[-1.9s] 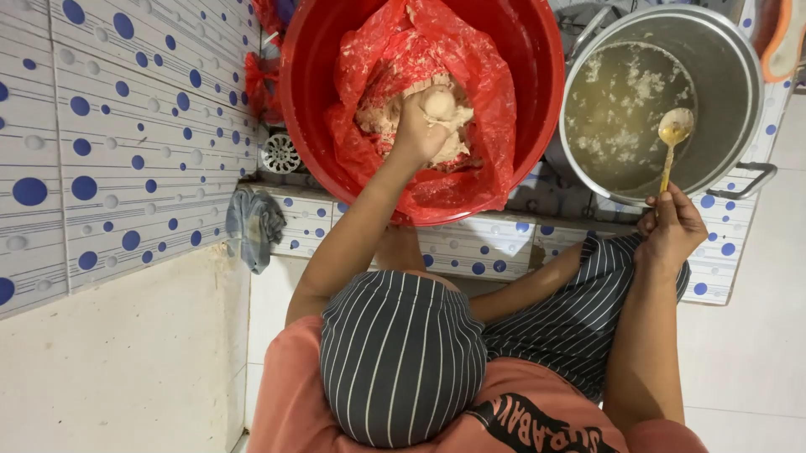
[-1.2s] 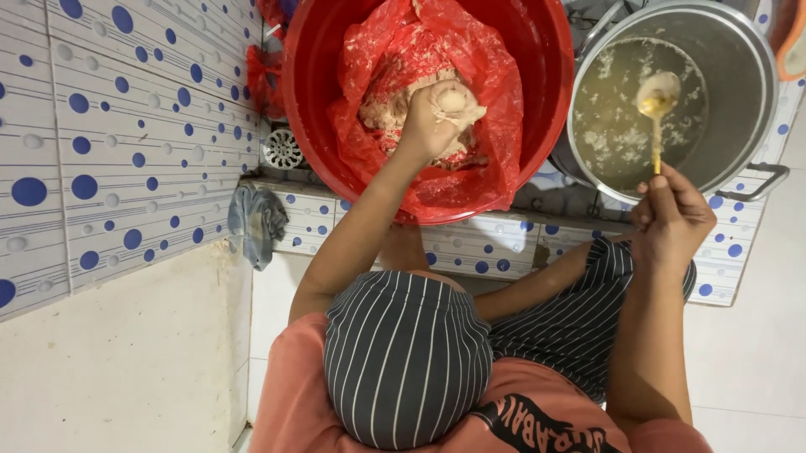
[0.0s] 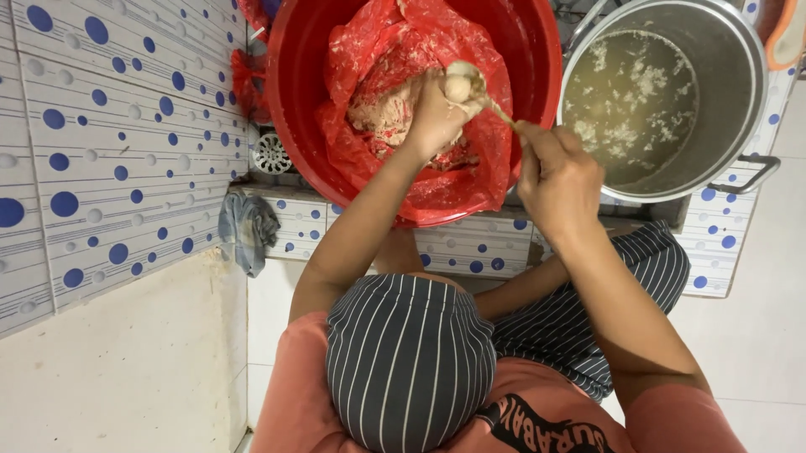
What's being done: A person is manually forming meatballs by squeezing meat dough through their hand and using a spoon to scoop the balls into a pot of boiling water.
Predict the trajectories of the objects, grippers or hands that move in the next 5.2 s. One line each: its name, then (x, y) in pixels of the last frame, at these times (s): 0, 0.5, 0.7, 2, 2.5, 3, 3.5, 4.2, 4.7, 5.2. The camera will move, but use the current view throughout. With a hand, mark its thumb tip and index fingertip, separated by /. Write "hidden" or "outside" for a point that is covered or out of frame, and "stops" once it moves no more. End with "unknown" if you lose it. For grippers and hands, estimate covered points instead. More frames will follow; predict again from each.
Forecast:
gold metal spoon: (484, 98) (572, 112) (615, 127) (618, 129) (659, 140) (674, 132) (671, 132) (668, 129) (673, 125) (511, 103)
lump of pale meat dough: (456, 106) (427, 114) (423, 110) (429, 112) (441, 121) (448, 133) (444, 128) (434, 130) (433, 131) (439, 127)
small pale meatball: (457, 88) (557, 95) (598, 113) hidden hidden hidden hidden hidden hidden hidden
left hand: (485, 101)/(475, 80) (434, 121)/(441, 123) (423, 130)/(432, 129) (450, 103)/(437, 98) (468, 109)/(454, 96) (476, 108)/(467, 123) (445, 100)/(447, 119) (450, 98)/(452, 116) (468, 118)/(452, 115) (477, 121)/(468, 101)
right hand: (530, 140)/(519, 125) (608, 154)/(604, 141) (638, 150)/(635, 141) (646, 153)/(636, 143) (668, 190)/(665, 177) (671, 184)/(668, 169) (667, 181)/(667, 168) (667, 181)/(665, 168) (670, 180)/(669, 168) (559, 157)/(546, 143)

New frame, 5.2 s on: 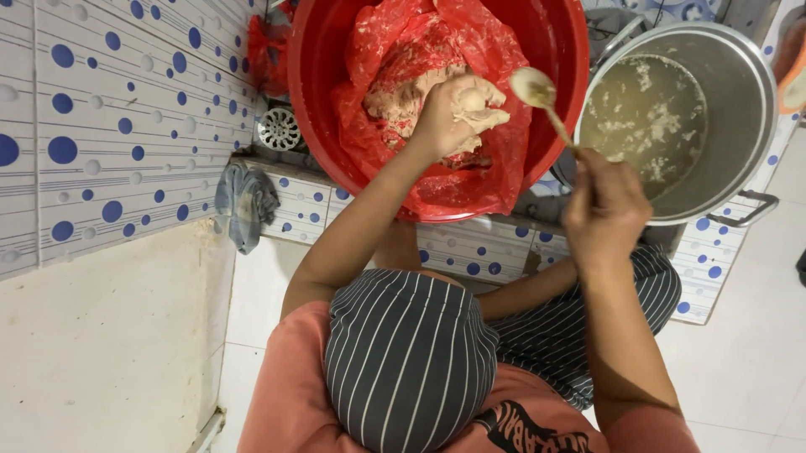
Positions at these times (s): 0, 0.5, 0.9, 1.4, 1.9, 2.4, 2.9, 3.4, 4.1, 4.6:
gold metal spoon: (547, 106) (499, 116) (563, 131) (647, 133) (693, 157) (668, 165) (689, 165) (685, 164) stops
lump of pale meat dough: (466, 121) (467, 119) (440, 112) (411, 110) (416, 103) (430, 85) (462, 110) (470, 126) (475, 131) (479, 130)
small pale meatball: (470, 99) (476, 100) (549, 111) hidden hidden hidden hidden hidden hidden hidden
small pale meatball: hidden hidden hidden hidden hidden hidden (464, 84) (468, 102) (474, 105) (480, 107)
left hand: (506, 120)/(499, 99) (497, 117)/(497, 103) (447, 125)/(450, 119) (406, 127)/(407, 123) (409, 120)/(420, 108) (442, 77)/(453, 55) (495, 101)/(486, 89) (500, 117)/(495, 108) (510, 122)/(496, 116) (516, 127)/(511, 104)
right hand: (587, 166)/(577, 150) (538, 163)/(530, 144) (594, 173)/(589, 164) (659, 168)/(655, 152) (689, 206)/(690, 201) (667, 219)/(667, 206) stops

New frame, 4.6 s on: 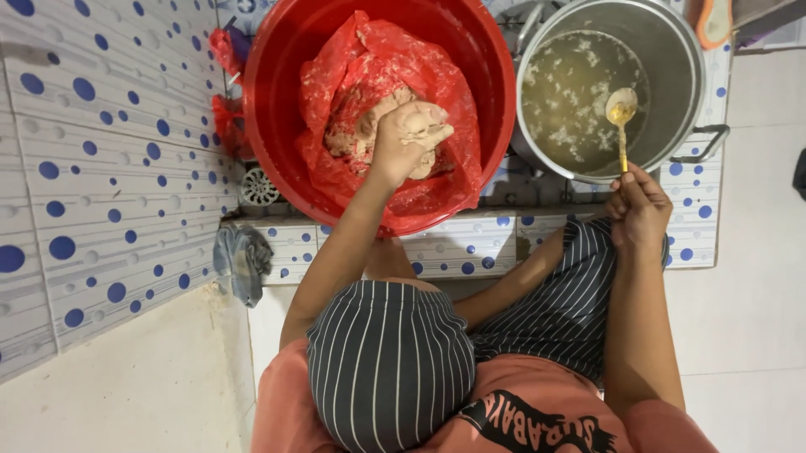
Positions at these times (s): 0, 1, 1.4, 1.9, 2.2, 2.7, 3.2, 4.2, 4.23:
gold metal spoon: (621, 125) (447, 109) (443, 144) (579, 118) (587, 105) (453, 174) (467, 168) (642, 119) (642, 118)
lump of pale meat dough: (421, 143) (421, 151) (418, 148) (410, 140) (413, 143) (421, 143) (398, 128) (411, 143) (411, 141)
small pale meatball: (414, 123) (414, 122) (416, 130) (562, 100) hidden hidden hidden hidden hidden
left hand: (452, 131)/(441, 113) (452, 130)/(439, 133) (435, 142)/(423, 126) (425, 137)/(421, 131) (426, 132)/(414, 131) (431, 114)/(428, 106) (418, 119)/(409, 113) (435, 132)/(420, 117) (429, 132)/(418, 114)
right hand: (625, 174)/(623, 162) (499, 155)/(485, 141) (478, 170)/(467, 162) (604, 139)/(598, 134) (606, 132)/(599, 125) (488, 185)/(479, 181) (506, 192)/(500, 188) (643, 164)/(635, 179) (643, 164)/(634, 181)

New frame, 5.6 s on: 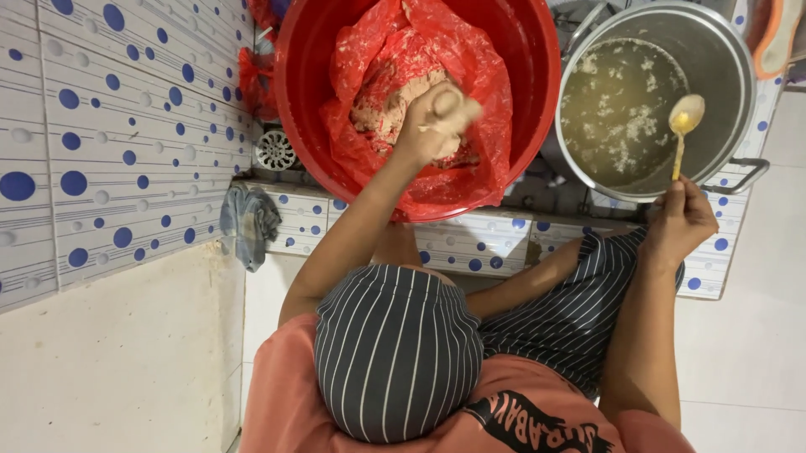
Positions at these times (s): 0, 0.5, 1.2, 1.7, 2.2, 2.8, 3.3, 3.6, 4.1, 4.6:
gold metal spoon: (683, 133) (518, 109) (493, 140) (606, 129) (493, 170) (524, 155) (691, 143) (688, 140) (690, 138) (694, 116)
lump of pale meat dough: (447, 128) (454, 138) (443, 131) (445, 126) (461, 138) (434, 117) (439, 121) (436, 131) (446, 120) (444, 118)
small pale meatball: (446, 103) (452, 115) (472, 123) (583, 128) hidden hidden hidden hidden hidden hidden
left hand: (478, 113)/(463, 113) (477, 133)/(468, 121) (455, 139)/(457, 127) (443, 134)/(443, 133) (486, 111)/(475, 100) (461, 114)/(450, 103) (463, 106)/(451, 127) (461, 123)/(448, 116) (477, 124)/(469, 102) (465, 96)/(463, 119)
right hand: (677, 185)/(671, 175) (562, 160)/(552, 150) (529, 173)/(524, 167) (623, 152)/(621, 145) (533, 190)/(525, 185) (564, 189)/(559, 183) (682, 192)/(672, 204) (679, 186)/(673, 184) (679, 186)/(670, 191) (690, 176)/(682, 166)

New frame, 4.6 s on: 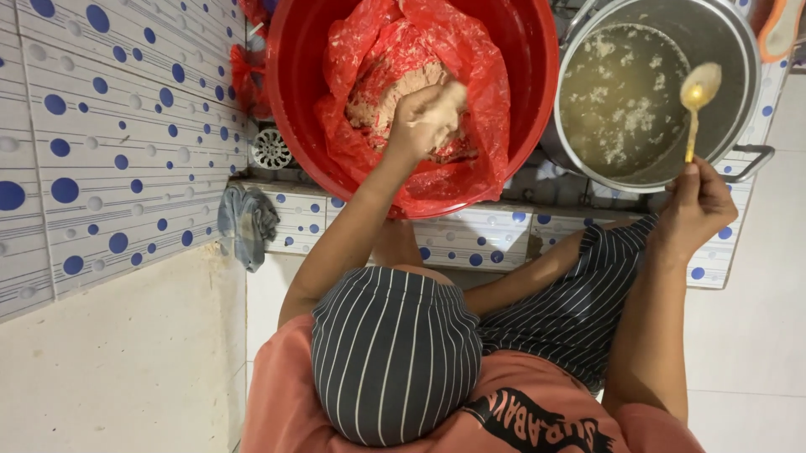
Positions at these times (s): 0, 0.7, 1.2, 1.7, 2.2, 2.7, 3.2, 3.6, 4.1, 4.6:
gold metal spoon: (695, 107) (473, 112) (523, 124) (628, 95) (486, 171) (536, 140) (690, 135) (690, 127) (687, 127) (664, 112)
lump of pale meat dough: (438, 116) (445, 132) (439, 127) (437, 125) (457, 138) (426, 126) (437, 138) (440, 133) (434, 129) (431, 124)
small pale meatball: (438, 109) (441, 109) (505, 104) hidden hidden hidden hidden hidden hidden hidden
left hand: (458, 92)/(458, 116) (475, 122)/(470, 111) (453, 129)/(447, 124) (462, 122)/(432, 129) (476, 134)/(489, 105) (440, 117)/(436, 105) (467, 137)/(447, 131) (464, 134)/(457, 126) (467, 128)/(464, 109) (445, 115)/(454, 124)
right hand: (692, 168)/(683, 158) (517, 155)/(508, 146) (558, 156)/(554, 152) (638, 131)/(636, 120) (516, 183)/(509, 181) (579, 172)/(573, 162) (684, 183)/(675, 202) (683, 176)/(675, 199) (681, 176)/(670, 187) (667, 169)/(664, 157)

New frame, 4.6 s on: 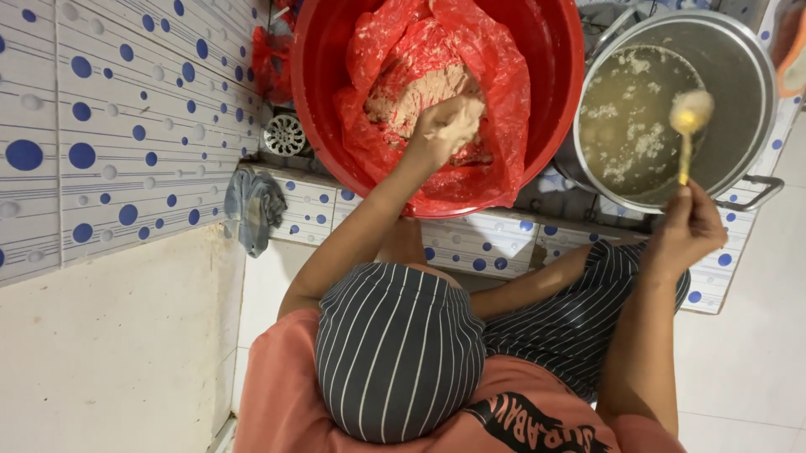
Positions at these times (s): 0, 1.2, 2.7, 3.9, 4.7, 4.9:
gold metal spoon: (686, 133) (553, 135) (646, 119) (668, 161) (565, 168) (557, 182)
lump of pale meat dough: (456, 123) (443, 134) (441, 79) (433, 129) (518, 94) (515, 18)
left hand: (470, 116)/(479, 126) (457, 140)/(452, 137) (451, 95)/(461, 79) (424, 148)/(424, 131) (597, 97)/(520, 125) outside/(550, 13)
right hand: (684, 190)/(682, 178) (581, 169)/(578, 169) (659, 155)/(659, 145) (681, 202)/(683, 193) (593, 212)/(592, 198) (584, 227)/(585, 215)

